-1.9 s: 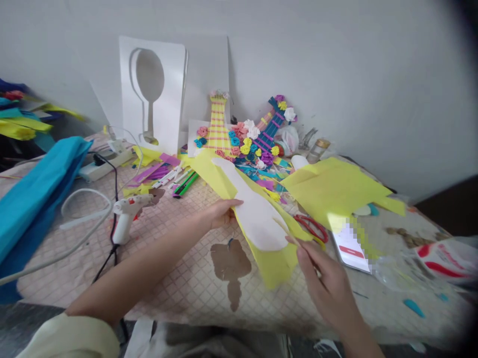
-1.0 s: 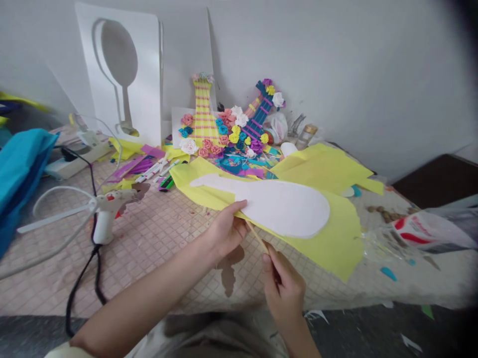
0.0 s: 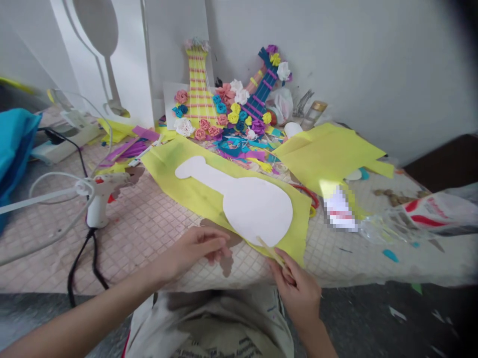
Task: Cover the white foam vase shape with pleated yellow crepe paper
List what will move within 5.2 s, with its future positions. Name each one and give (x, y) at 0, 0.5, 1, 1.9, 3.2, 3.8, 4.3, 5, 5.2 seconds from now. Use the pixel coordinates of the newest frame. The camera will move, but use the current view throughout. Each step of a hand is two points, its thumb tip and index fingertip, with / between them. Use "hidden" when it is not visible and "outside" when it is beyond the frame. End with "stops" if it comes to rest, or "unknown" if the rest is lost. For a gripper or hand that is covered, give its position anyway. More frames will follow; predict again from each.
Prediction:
white foam vase shape with attached yellow crepe paper: (240, 199) (243, 198) (243, 199) (243, 198) (243, 198) (245, 199) (250, 202) (251, 198) (251, 196)
thin wooden stick: (273, 255) (269, 250) (270, 250) (267, 242) (267, 245) (266, 241) (289, 239) (310, 289) (275, 252)
left hand: (227, 239)/(234, 238) (242, 236)/(238, 237) (240, 236)/(237, 238) (241, 235)/(240, 234) (244, 235)/(243, 238) (238, 225)/(242, 225) (250, 240)/(255, 225) (257, 213)/(262, 215) (258, 209)/(263, 209)
right hand: (272, 262)/(274, 254) (275, 257)/(272, 258) (273, 256)/(274, 263) (275, 250)/(271, 247) (272, 251)/(270, 251) (274, 249)/(273, 249) (292, 252)/(294, 251) (302, 288)/(302, 278) (284, 276)/(280, 268)

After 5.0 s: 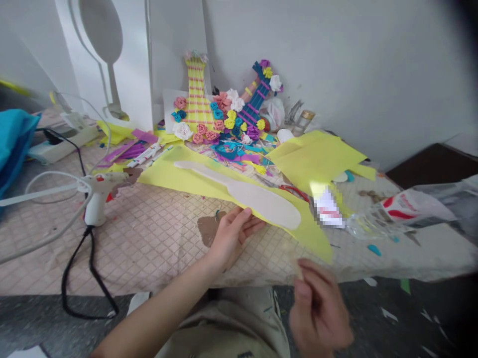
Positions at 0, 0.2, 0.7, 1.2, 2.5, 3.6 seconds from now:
white foam vase shape with attached yellow crepe paper: (246, 195) (246, 193) (246, 190) (244, 187) (249, 190) (226, 202)
thin wooden stick: (300, 275) (269, 245) (281, 232) (277, 229) (288, 238) (251, 273)
left hand: (251, 209)/(256, 211) (253, 204)/(257, 205) (253, 201)/(257, 200) (250, 199)/(254, 201) (249, 218)/(247, 211) (208, 247)/(202, 221)
right hand: (293, 276)/(293, 266) (277, 267)/(273, 260) (287, 244)/(280, 242) (289, 241)/(282, 244) (299, 245)/(291, 247) (265, 274)/(257, 275)

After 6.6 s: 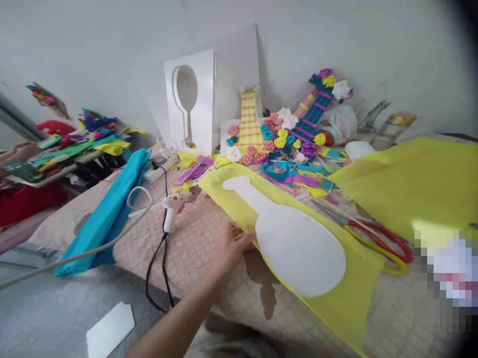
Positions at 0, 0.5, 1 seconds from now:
white foam vase shape with attached yellow crepe paper: (284, 235) (275, 227) (258, 204)
left hand: (255, 232)/(244, 229) (245, 225)/(231, 207) (232, 198)/(229, 186)

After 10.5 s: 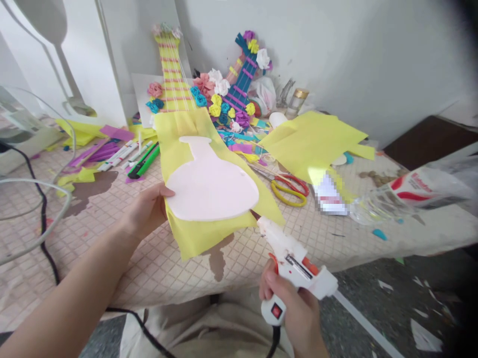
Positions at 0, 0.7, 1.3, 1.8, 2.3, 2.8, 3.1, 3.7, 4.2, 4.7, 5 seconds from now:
thin wooden stick: hidden hidden hidden hidden hidden hidden hidden hidden hidden (280, 176) (283, 221)
white hot glue gun: (292, 263) (296, 254) (297, 250) (260, 290) (37, 236) (67, 201) (69, 201) (71, 198) stops
left hand: (178, 193)/(190, 180) (177, 193)/(189, 179) (179, 195)/(190, 181) (170, 221)/(173, 215) unknown
right hand: (266, 270)/(271, 292) (272, 262)/(276, 282) (276, 254)/(276, 274) (232, 293)/(221, 288) (85, 292)/(104, 236) (289, 237)/(282, 231) (296, 216)/(291, 210) (280, 172)/(278, 176) (269, 172)/(269, 173) (282, 171)/(279, 172) (275, 225)/(276, 215)

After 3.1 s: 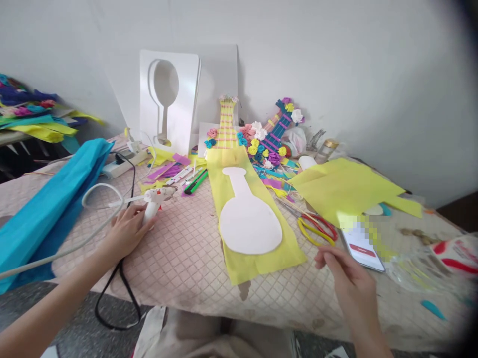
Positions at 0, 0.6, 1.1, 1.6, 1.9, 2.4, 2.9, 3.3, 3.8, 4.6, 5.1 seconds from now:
thin wooden stick: hidden hidden hidden (308, 214) (310, 256) (246, 279) (254, 256) (249, 245) (252, 252) (252, 257) (253, 249)
right hand: (324, 253)/(318, 248) (308, 210)/(306, 213) (297, 208)/(297, 209) (310, 209)/(308, 209) (302, 257)/(303, 249) (243, 280)/(249, 279) (258, 257)/(254, 256) (258, 247)/(251, 246) (257, 246)/(256, 247) (255, 251)/(255, 254) (255, 247)/(256, 252)

